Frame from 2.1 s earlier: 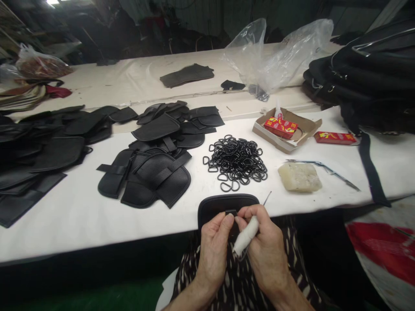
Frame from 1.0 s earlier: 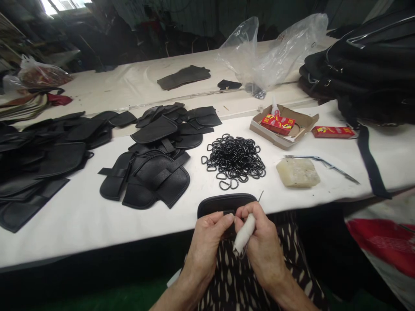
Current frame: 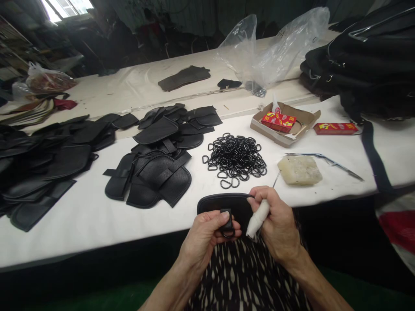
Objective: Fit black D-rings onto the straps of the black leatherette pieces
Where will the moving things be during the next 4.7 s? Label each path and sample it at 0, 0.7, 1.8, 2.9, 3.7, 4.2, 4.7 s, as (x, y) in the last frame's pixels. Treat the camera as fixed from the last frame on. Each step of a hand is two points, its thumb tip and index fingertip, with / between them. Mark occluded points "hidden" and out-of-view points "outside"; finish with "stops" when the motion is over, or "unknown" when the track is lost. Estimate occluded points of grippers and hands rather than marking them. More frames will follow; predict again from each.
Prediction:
white-handled awl: (259, 216) (258, 222) (408, 230) hidden (305, 211) (294, 200) hidden
black leatherette piece with strap: (226, 212) (224, 214) (237, 193) (238, 193) (239, 193) (238, 194) (236, 195)
left hand: (231, 212)/(233, 219) (229, 212)/(232, 216) (236, 196)/(240, 195) (238, 196)/(241, 194) (242, 197)/(249, 199) (242, 196)/(246, 200) (238, 195)/(239, 200)
right hand: (253, 201)/(255, 204) (253, 204)/(252, 209) (356, 193)/(340, 198) unknown

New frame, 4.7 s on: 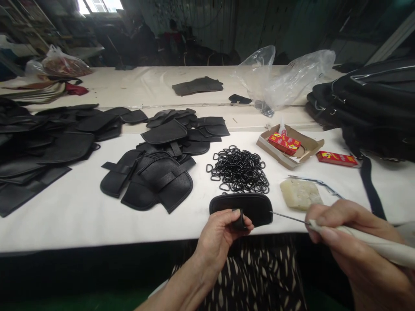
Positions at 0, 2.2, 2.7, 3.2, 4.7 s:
white-handled awl: hidden hidden (326, 266) (288, 247) (246, 221)
black leatherette piece with strap: (118, 174) (109, 180) (113, 174) (133, 189) (225, 244)
left hand: (243, 211)/(244, 217) (103, 167)/(100, 167) (111, 153)/(108, 156) (119, 164)/(121, 162) (227, 210)/(227, 220)

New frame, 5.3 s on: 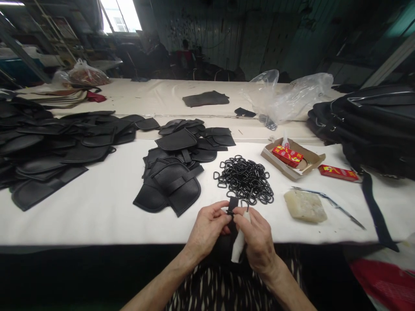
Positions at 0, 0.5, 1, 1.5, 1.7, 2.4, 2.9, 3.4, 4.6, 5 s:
white-handled awl: (241, 238) (254, 232) (259, 222) (239, 282) (236, 286) (246, 255) (246, 249) (244, 248) (240, 267) (239, 268)
black leatherette piece with strap: (227, 242) (232, 241) (235, 238) (231, 230) (232, 230) (230, 227) (229, 224) (228, 224) (232, 220) (232, 220)
left hand: (232, 216)/(232, 203) (231, 213)/(233, 212) (228, 216)/(226, 212) (227, 219)/(234, 230) (231, 222)/(237, 231) (232, 223)/(240, 228) (236, 229)/(243, 234) (235, 227)/(237, 241) (233, 220)/(234, 231) (234, 220)/(235, 231)
right hand: (238, 220)/(231, 222) (241, 215)/(244, 213) (241, 208)/(249, 210) (231, 256)/(226, 266) (230, 271)/(222, 280) (238, 236)/(239, 242) (239, 235)/(240, 239) (239, 236)/(241, 239) (240, 244)/(236, 241) (238, 245)/(232, 240)

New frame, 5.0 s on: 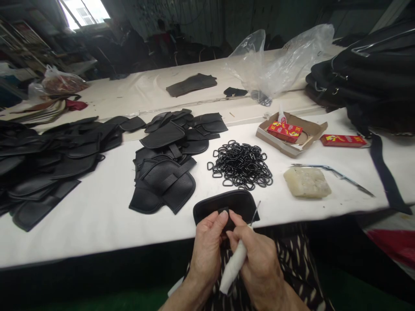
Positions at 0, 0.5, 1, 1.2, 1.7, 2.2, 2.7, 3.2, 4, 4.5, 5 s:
white-handled awl: (236, 261) (256, 261) (243, 262) (241, 263) (243, 263) (336, 259) (388, 230) (364, 204) (311, 228) (297, 225) (299, 205)
black leatherette piece with strap: (226, 212) (226, 211) (225, 209) (225, 208) (226, 208) (229, 208) (234, 203) (234, 204) (237, 207) (237, 207) (237, 211)
left hand: (228, 211)/(230, 223) (226, 209)/(234, 216) (226, 210)/(233, 209) (226, 210)/(232, 211) (228, 209)/(231, 213) (231, 207)/(236, 211) (241, 204)/(244, 206) (239, 206)/(246, 205) (239, 210)/(248, 212) (237, 210)/(247, 212) (238, 211)/(246, 223)
right hand: (234, 236)/(227, 233) (240, 237)/(245, 243) (234, 237)/(234, 242) (232, 237)/(232, 243) (235, 237)/(234, 244) (306, 251)/(280, 225) (340, 198)/(338, 212) (332, 183)/(332, 196) (280, 213)/(277, 224) (268, 213)/(264, 222) (273, 201)/(277, 212)

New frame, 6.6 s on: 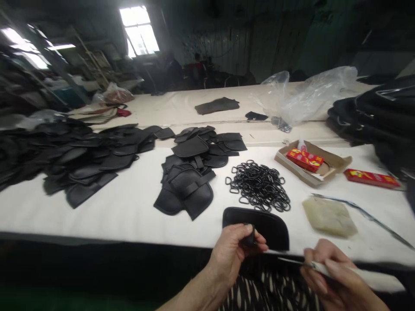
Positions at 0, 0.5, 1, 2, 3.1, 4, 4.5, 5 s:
white-handled awl: (353, 275) (346, 271) (339, 269) (255, 206) (270, 228) (273, 221) (272, 217) (255, 269)
black leatherette piece with strap: (255, 230) (138, 146) (116, 168) stops
black leatherette piece with strap: (193, 190) (193, 190) (196, 194) (233, 228) (246, 245) (249, 236) (254, 232) (249, 219)
black D-ring: hidden hidden hidden hidden (259, 209) (250, 207) (247, 203) hidden
left hand: (253, 224)/(259, 235) (133, 146)/(148, 144) (207, 182)/(209, 181) (229, 202)/(228, 206) (252, 219)/(256, 225) (247, 208)/(247, 204) (247, 207)/(246, 202) (244, 211)/(250, 224)

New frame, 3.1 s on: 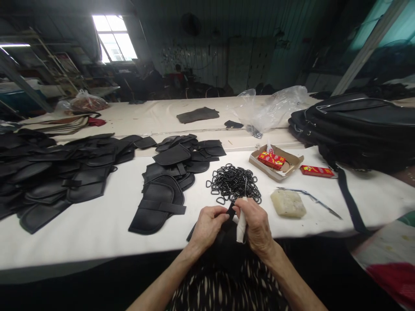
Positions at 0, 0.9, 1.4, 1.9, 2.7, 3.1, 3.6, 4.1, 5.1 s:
white-handled awl: (243, 220) (246, 215) (244, 211) (229, 255) (235, 239) (236, 234) (236, 233) (235, 233) (247, 228)
black leatherette piece with strap: (224, 239) (227, 232) (231, 227) (226, 217) (224, 215) (223, 215) (222, 215) (222, 214) (219, 217)
black D-ring: (233, 206) (227, 206) (224, 202) hidden hidden hidden hidden hidden hidden
left hand: (228, 215)/(232, 221) (224, 207)/(225, 204) (224, 206)/(223, 201) (222, 210)/(227, 220) (222, 209)/(233, 214) (228, 214)/(236, 214) (228, 216)/(234, 222) (227, 215)/(233, 223) (221, 216)/(228, 222)
right hand: (238, 207)/(232, 208) (235, 204)/(237, 204) (234, 201)/(240, 202) (227, 230)/(223, 245) (230, 223)/(231, 228) (230, 219)/(233, 224) (230, 218)/(232, 224) (229, 217)/(233, 224) (239, 213)/(244, 218)

